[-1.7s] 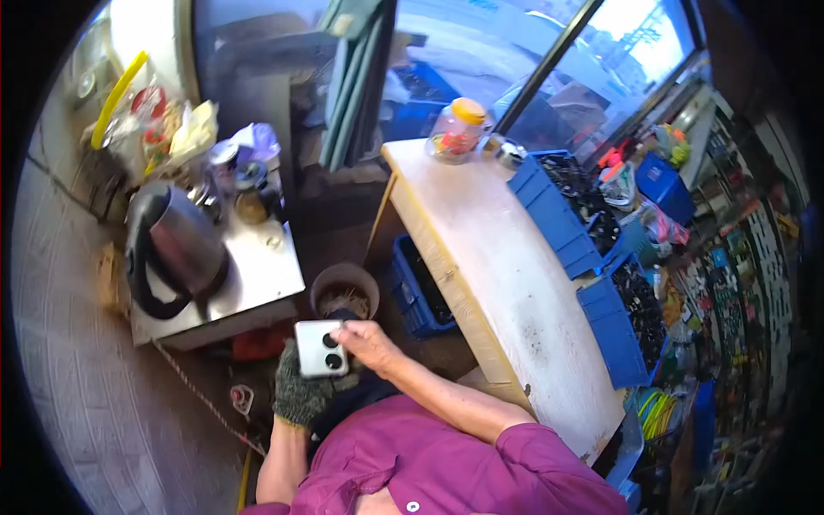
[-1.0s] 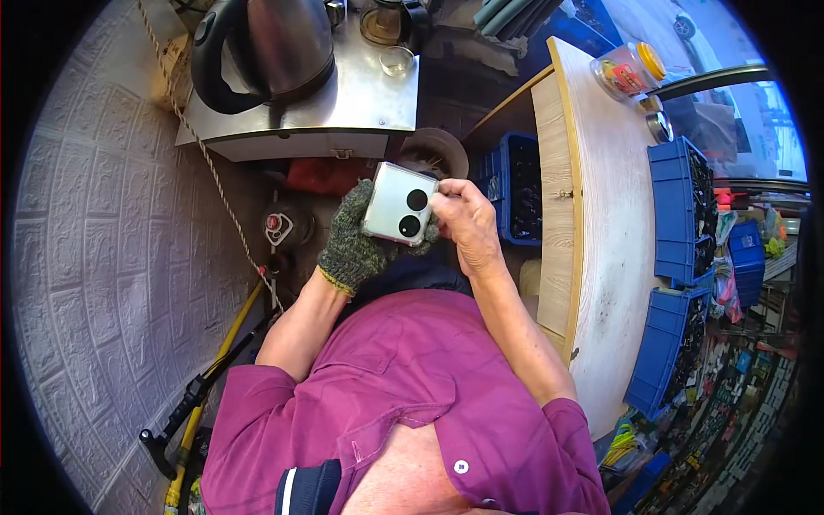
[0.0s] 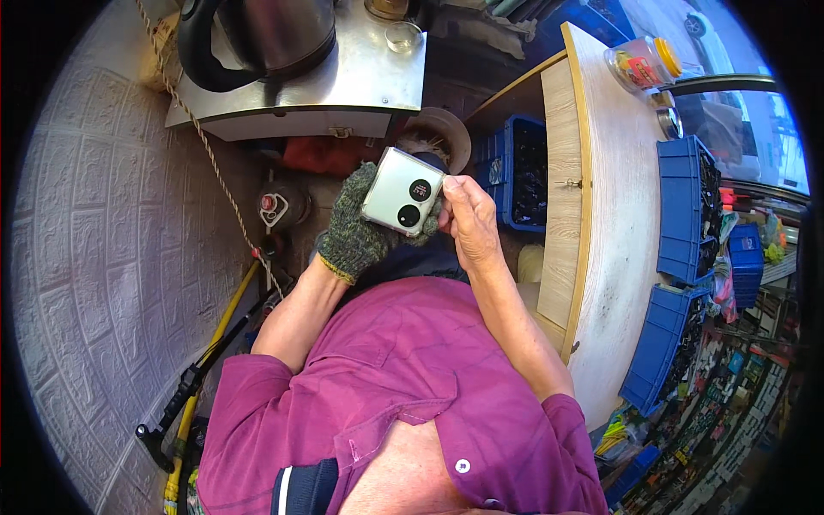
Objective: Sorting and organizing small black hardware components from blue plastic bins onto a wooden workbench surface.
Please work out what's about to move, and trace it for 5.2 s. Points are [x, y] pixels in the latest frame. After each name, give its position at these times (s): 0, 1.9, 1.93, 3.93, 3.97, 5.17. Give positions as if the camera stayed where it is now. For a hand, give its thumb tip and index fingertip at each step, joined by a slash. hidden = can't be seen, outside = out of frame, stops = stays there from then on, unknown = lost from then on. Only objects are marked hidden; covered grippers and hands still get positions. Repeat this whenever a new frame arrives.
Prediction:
silver folding phone: [403, 192] [231, 135] [226, 130] [214, 61] stops
left hand: [383, 180]/[409, 176] [221, 134]/[230, 130] [218, 130]/[227, 126] [340, 266]/[342, 257] [337, 265]/[339, 256] [345, 239]/[357, 228]
right hand: [450, 179]/[437, 190] [451, 177]/[441, 191] [451, 177]/[441, 191] [455, 188]/[449, 199] [456, 189]/[450, 199] [538, 267]/[528, 267]

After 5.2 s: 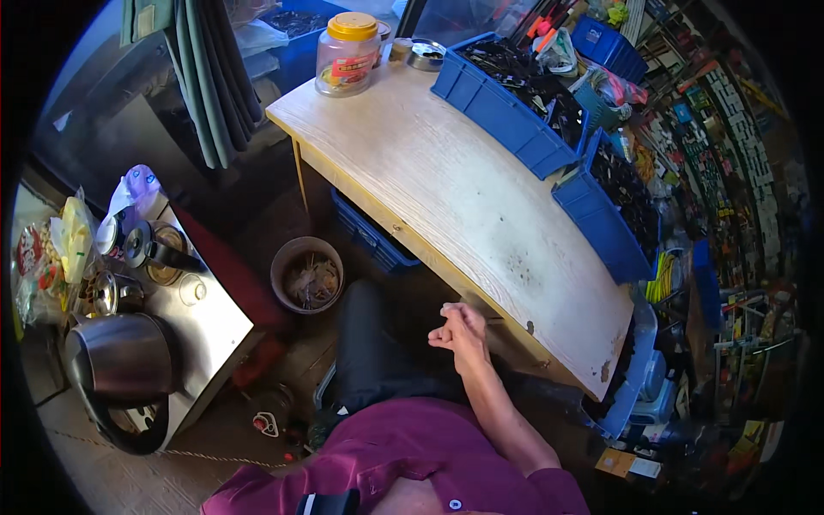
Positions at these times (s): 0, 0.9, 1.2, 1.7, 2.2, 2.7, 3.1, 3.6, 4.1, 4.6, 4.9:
jar with brown lid and orange label: [380, 44] [380, 44] [380, 44] [380, 44] [388, 51] [383, 64] [396, 58] stops
small clear cylindrical container: [400, 51] [400, 51] [400, 51] [400, 51] [400, 51] [400, 51] [414, 64] [428, 65] stops
left hand: [326, 396]/[326, 380] [344, 323]/[344, 304] [398, 136]/[394, 108] [391, 30]/[384, 7] [389, 38]/[380, 27] [388, 49]/[387, 39] [413, 56]/[407, 48] [421, 52]/[418, 37] [368, 40]/[362, 21] [403, 46]/[404, 12] [446, 187]/[450, 164]
right hand: [445, 306]/[440, 311] [535, 254]/[524, 260] [529, 226]/[516, 232] [534, 216]/[526, 222] [539, 220]/[531, 225] [540, 220]/[532, 224] [540, 218]/[532, 223] [540, 218]/[530, 223] [539, 213]/[529, 215] stops

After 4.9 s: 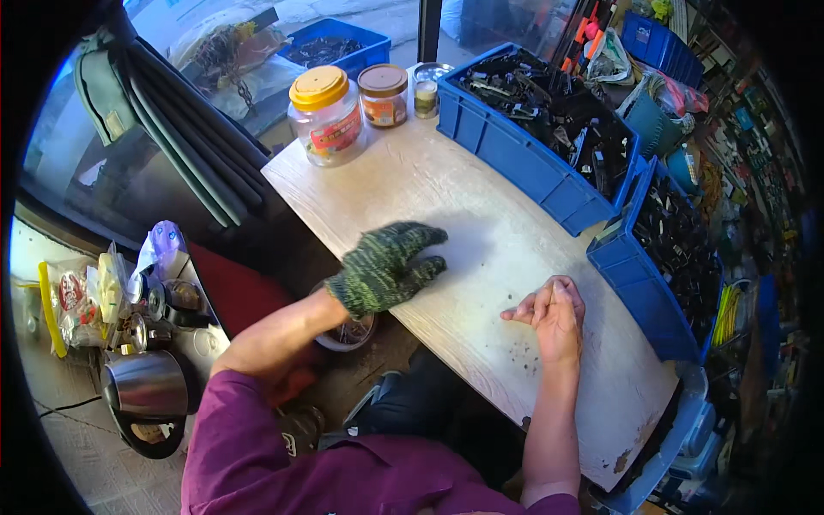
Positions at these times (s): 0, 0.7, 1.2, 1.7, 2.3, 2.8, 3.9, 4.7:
left hand: [437, 262]/[441, 234] [445, 260]/[444, 242] [441, 254]/[441, 238] [442, 252]/[440, 236] [445, 246]/[443, 231] [445, 243]/[444, 226] [436, 230]/[438, 215] [436, 235]/[438, 218]
right hand: [561, 284]/[547, 286] [561, 283]/[548, 285] [557, 279]/[543, 282] [554, 279]/[544, 280] [561, 284]/[551, 283] [598, 361]/[592, 359] [638, 429]/[633, 428] [657, 446]/[651, 442]

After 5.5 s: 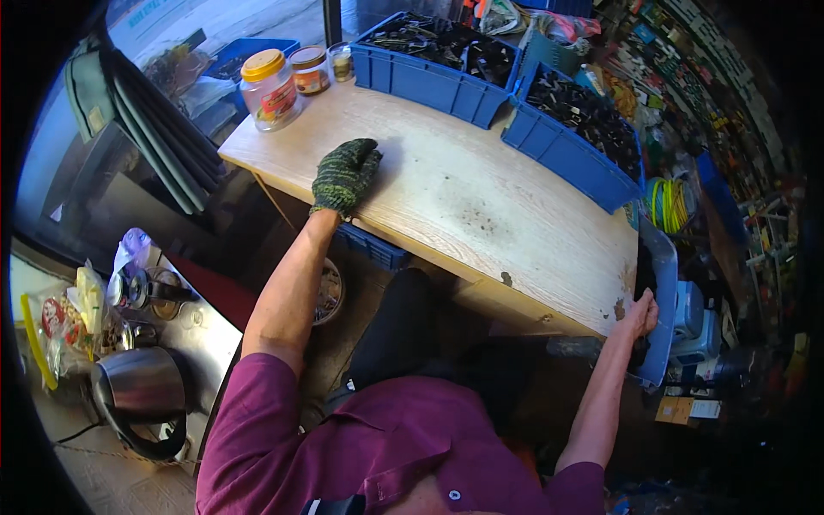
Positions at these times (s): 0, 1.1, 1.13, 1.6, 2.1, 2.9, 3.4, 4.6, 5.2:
left hand: [375, 156]/[372, 145] [369, 158]/[366, 148] [368, 158]/[365, 148] [354, 152]/[356, 140] [345, 147]/[346, 136] [373, 167]/[373, 154] [431, 158]/[435, 146] [427, 46]/[431, 28] [433, 48]/[433, 38]
right hand: [650, 289]/[644, 294] [634, 288]/[635, 291] [633, 288]/[634, 290] [634, 293]/[634, 296] [627, 304]/[628, 308] [629, 315]/[632, 317] [632, 322]/[632, 328] [632, 329]/[632, 335] [636, 332]/[637, 339]

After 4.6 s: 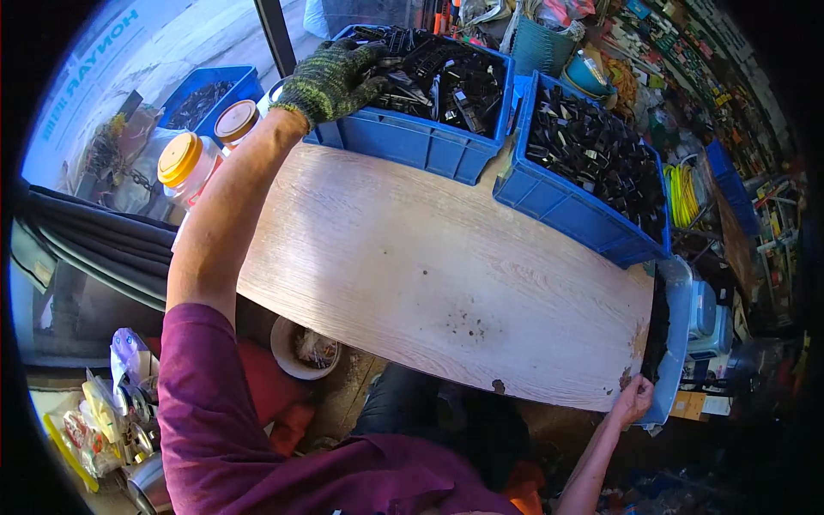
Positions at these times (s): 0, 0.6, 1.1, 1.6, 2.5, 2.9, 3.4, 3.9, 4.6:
handful of black hardware components: hidden hidden [382, 70] [385, 65] [405, 208] [395, 220] [388, 218] stops
left hand: [380, 79]/[384, 50] [391, 78]/[389, 63] [396, 78]/[400, 62] [391, 69]/[396, 54] [406, 216]/[404, 206] [411, 220]/[407, 199] [364, 183]/[367, 157] [351, 222]/[353, 198] [384, 112]/[371, 70]

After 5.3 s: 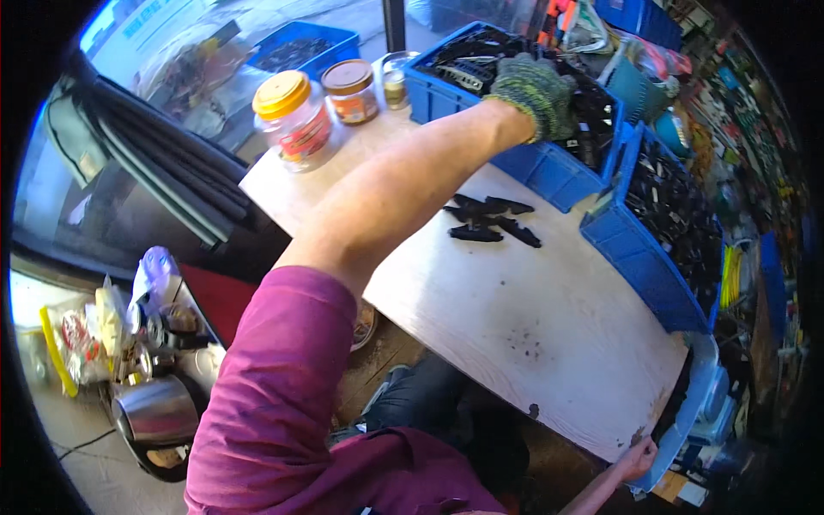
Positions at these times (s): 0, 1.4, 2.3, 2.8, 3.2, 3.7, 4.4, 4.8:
handful of black hardware components: hidden hidden [557, 69] [545, 87] [510, 172] [506, 194] stops
left hand: [574, 116]/[568, 90] [562, 103]/[561, 89] [572, 102]/[573, 89] [560, 78]/[550, 67] [514, 181]/[518, 157] [484, 155]/[486, 148] [498, 223]/[506, 189] [505, 220]/[511, 187]
right hand: [650, 439]/[648, 444] [651, 439]/[651, 443] [656, 482]/[654, 488] [650, 442]/[649, 445] [651, 444]/[649, 450] [649, 442]/[648, 450] [648, 436]/[648, 440] [648, 431]/[648, 436]

